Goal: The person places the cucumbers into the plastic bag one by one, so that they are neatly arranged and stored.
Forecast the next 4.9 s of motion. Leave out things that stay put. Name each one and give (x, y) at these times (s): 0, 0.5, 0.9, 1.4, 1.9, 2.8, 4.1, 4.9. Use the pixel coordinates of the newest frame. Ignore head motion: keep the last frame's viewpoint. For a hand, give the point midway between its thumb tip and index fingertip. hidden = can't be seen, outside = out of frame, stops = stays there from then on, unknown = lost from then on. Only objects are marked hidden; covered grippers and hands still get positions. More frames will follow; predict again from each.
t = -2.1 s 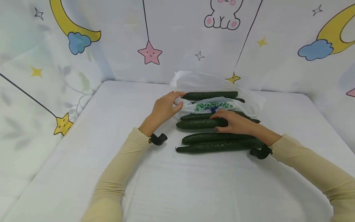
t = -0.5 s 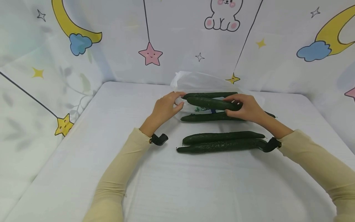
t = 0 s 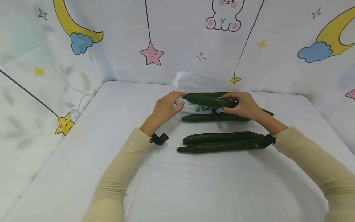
dark green cucumber: (225, 103) (224, 102) (222, 100) (221, 98) (217, 98) (215, 97) stops
right hand: (224, 103) (220, 102) (217, 100) (214, 99) (210, 98) (210, 97) (211, 96) (215, 96)

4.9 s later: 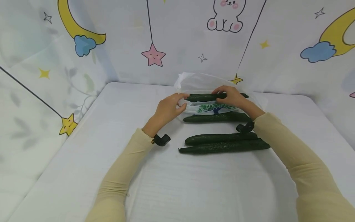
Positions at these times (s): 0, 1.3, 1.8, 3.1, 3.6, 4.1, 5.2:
right hand: (216, 97) (215, 101) (214, 108) (214, 128) (215, 135) (217, 138) (218, 133)

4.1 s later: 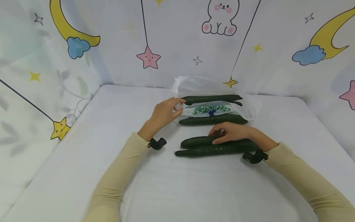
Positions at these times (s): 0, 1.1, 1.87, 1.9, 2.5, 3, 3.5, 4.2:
dark green cucumber: (221, 140) (220, 135) (220, 130) (220, 130) (222, 120) (223, 114) (222, 110) (220, 105)
right hand: (213, 141) (214, 135) (215, 130) (215, 129) (219, 121) (220, 115) (219, 111) (217, 105)

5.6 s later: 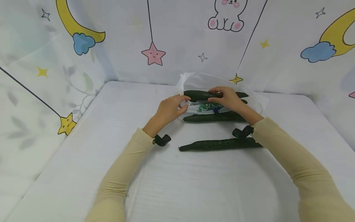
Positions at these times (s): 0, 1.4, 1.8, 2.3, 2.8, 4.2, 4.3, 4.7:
dark green cucumber: (217, 96) (216, 93) (216, 92) (216, 92) stops
right hand: (210, 96) (206, 93) (204, 93) (205, 92) (206, 90) stops

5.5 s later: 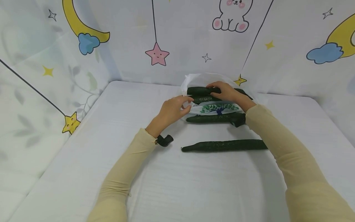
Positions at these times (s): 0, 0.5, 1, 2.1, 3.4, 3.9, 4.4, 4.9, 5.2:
right hand: (211, 90) (211, 93) (211, 94) (214, 100) (220, 123) (223, 131) (225, 144) (227, 149) (227, 148)

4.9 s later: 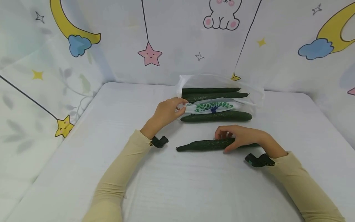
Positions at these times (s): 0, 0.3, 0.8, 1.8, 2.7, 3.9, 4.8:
long bumpy green cucumber: (221, 144) (222, 144) (222, 140) (223, 131) (225, 123) (227, 111) (226, 103)
right hand: (221, 147) (221, 146) (221, 142) (223, 133) (226, 124) (229, 112) (226, 104)

